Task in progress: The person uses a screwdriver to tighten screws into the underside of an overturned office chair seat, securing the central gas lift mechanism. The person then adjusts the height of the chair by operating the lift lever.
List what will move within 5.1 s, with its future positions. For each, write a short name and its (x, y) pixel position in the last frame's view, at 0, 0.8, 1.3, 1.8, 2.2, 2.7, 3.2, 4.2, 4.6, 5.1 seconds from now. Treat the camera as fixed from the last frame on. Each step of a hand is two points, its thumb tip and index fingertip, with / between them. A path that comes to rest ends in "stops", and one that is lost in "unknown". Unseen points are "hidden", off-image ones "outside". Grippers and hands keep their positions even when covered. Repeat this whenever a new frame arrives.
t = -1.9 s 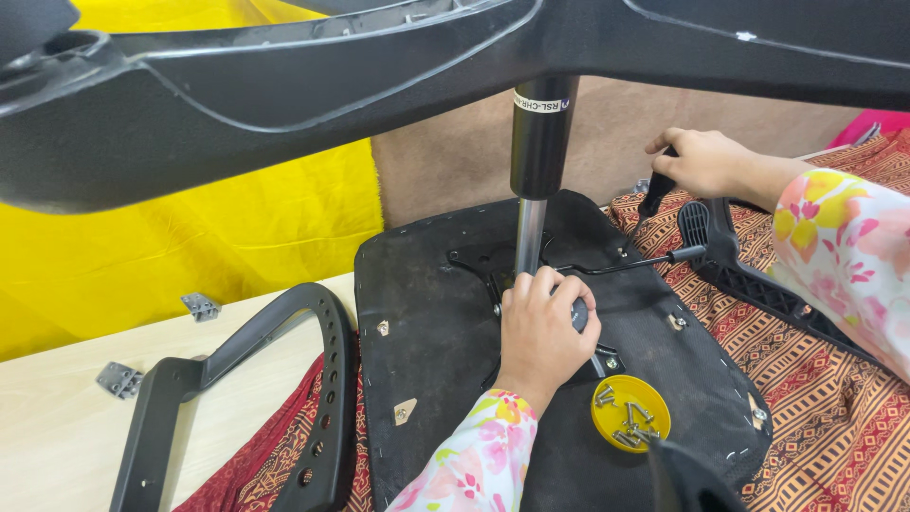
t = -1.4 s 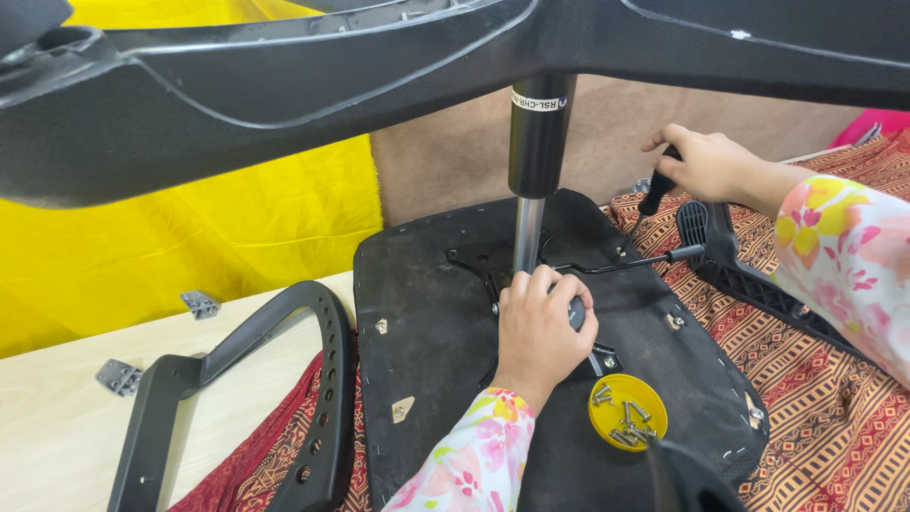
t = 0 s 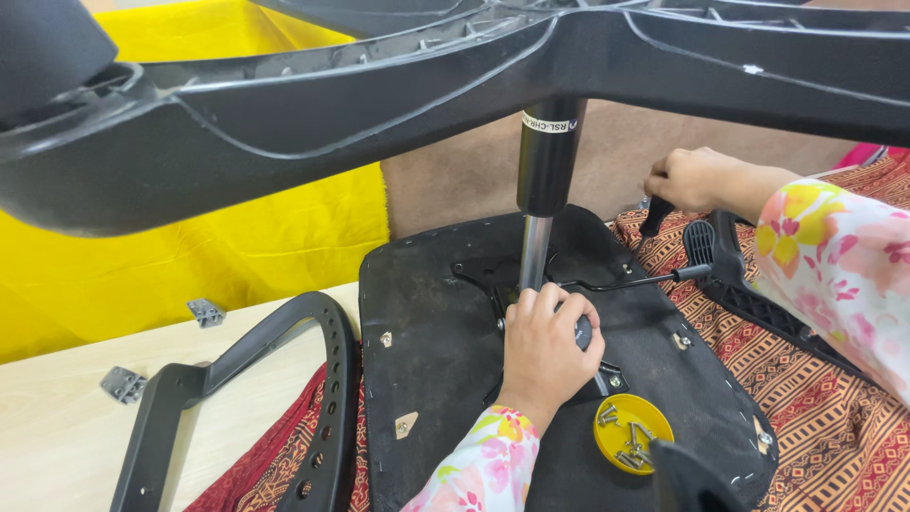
right hand: (653, 188)/(654, 192) (665, 192)/(663, 183) (663, 199)/(662, 181) (657, 201)/(658, 184) (673, 201)/(674, 171) (669, 199)/(672, 184) (675, 196)/(677, 179) (663, 209)/(653, 192) (667, 204)/(665, 176) (675, 213)/(673, 178)

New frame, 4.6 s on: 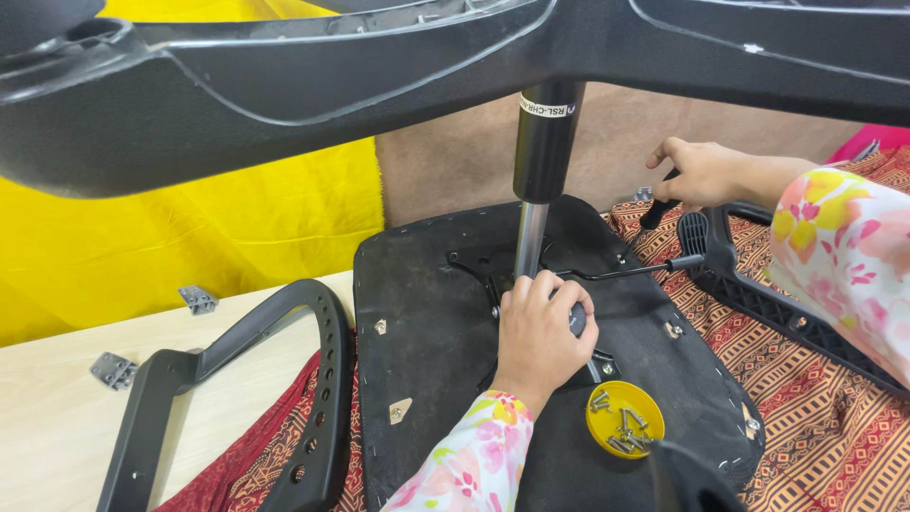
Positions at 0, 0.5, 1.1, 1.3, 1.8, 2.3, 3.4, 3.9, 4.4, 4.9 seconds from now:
black-handled screwdriver: (653, 218) (660, 221) (668, 229) (678, 237) (677, 316) (682, 355) (679, 363) (676, 364) (626, 228) (590, 194)
small silver screw: hidden hidden hidden hidden hidden hidden hidden (592, 394) (489, 379) (467, 380)
left hand: (589, 317)/(583, 313) (588, 316)/(582, 312) (589, 317)/(584, 311) (588, 313)/(583, 309) (585, 307)/(580, 304) (591, 311)/(588, 296) (583, 396)/(580, 381) (587, 396)/(580, 387) (483, 388)/(475, 382) (462, 391)/(457, 385)
right hand: (660, 192)/(659, 164) (668, 201)/(666, 167) (677, 197)/(707, 216) (689, 220)/(713, 231) (697, 352)/(677, 331) (652, 387)/(660, 389) (656, 399)/(662, 392) (647, 387)/(660, 395) (576, 259)/(598, 260) (530, 227)/(553, 227)

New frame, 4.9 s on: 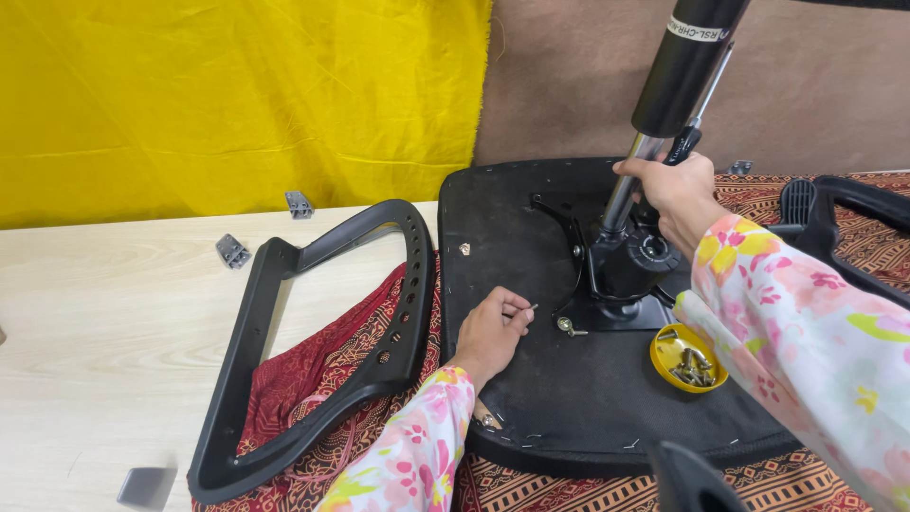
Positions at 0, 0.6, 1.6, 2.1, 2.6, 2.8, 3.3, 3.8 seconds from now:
black-handled screwdriver: (688, 138) (672, 141) (659, 147) (662, 146) stops
small silver screw: (533, 306) (528, 295) (518, 201) hidden hidden hidden hidden (522, 202)
left hand: (528, 314)/(523, 310) (526, 296)/(522, 292) (514, 200)/(513, 199) (515, 202)/(514, 201) (516, 202)/(508, 205) stops
right hand: (618, 168)/(642, 170) (608, 167)/(642, 169) (600, 174)/(638, 181) (602, 174)/(640, 182) (602, 174)/(639, 182) (601, 174)/(639, 182) (605, 171)/(643, 179) (610, 157)/(646, 171)

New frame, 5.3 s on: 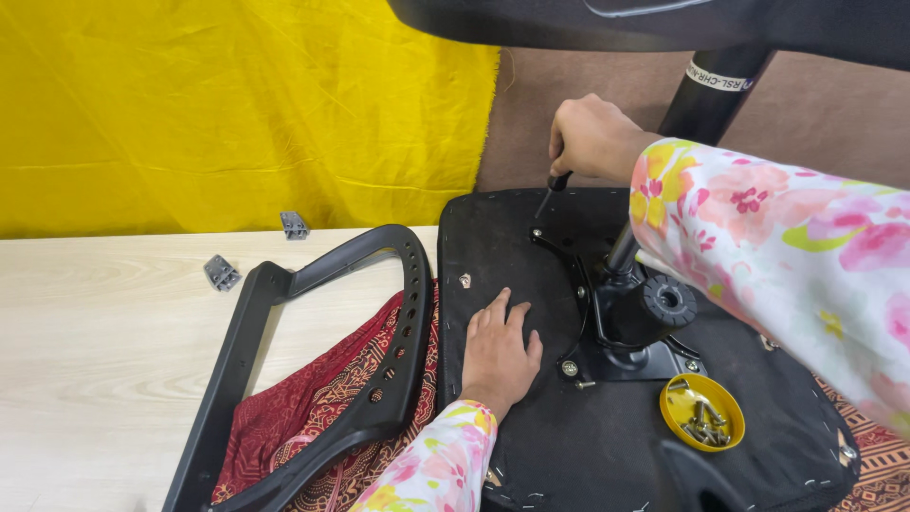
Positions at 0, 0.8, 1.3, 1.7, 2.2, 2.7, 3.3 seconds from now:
black-handled screwdriver: (557, 182) (562, 186) (553, 182) (554, 178) (569, 169) (563, 188) (563, 202)
left hand: (536, 334)/(524, 302) (619, 271)/(589, 248) (702, 299)/(653, 274) (678, 281)/(656, 283) (688, 311)/(652, 289) (692, 343)/(643, 289) (678, 347)/(643, 288)
right hand: (558, 174)/(559, 158) (565, 177)/(566, 162) (559, 171)/(560, 159) (556, 173)/(560, 160) (577, 180)/(579, 170) (572, 201)/(575, 188) (566, 197)/(563, 182)

